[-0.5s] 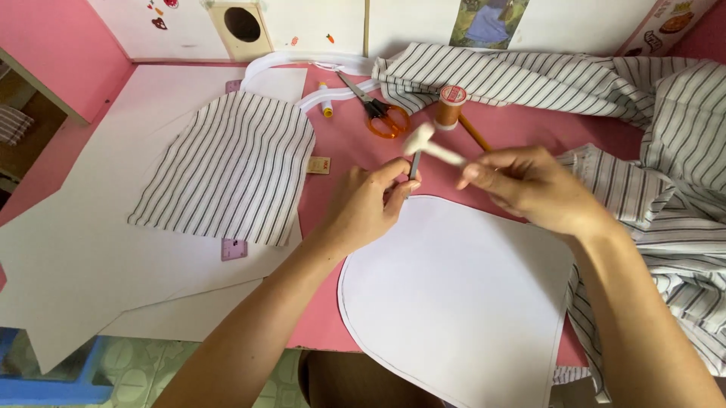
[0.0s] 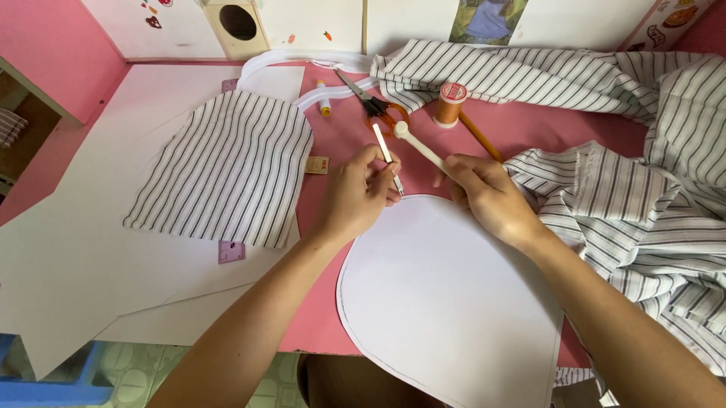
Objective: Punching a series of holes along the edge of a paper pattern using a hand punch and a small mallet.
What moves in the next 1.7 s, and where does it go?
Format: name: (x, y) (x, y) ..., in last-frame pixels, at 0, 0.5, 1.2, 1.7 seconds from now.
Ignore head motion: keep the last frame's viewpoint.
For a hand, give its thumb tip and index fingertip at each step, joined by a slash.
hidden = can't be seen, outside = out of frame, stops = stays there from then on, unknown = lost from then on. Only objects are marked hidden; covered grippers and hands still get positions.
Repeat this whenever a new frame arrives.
metal hand punch: (388, 159) (405, 161) stops
small white mallet: (427, 152) (447, 129) (445, 132) (436, 137)
left hand: (395, 168)/(397, 169) (407, 174)/(407, 173) (405, 176)/(409, 175) (403, 177)/(413, 170)
right hand: (443, 154)/(450, 195) (465, 142)/(460, 170) (467, 145)/(456, 166) (460, 148)/(444, 170)

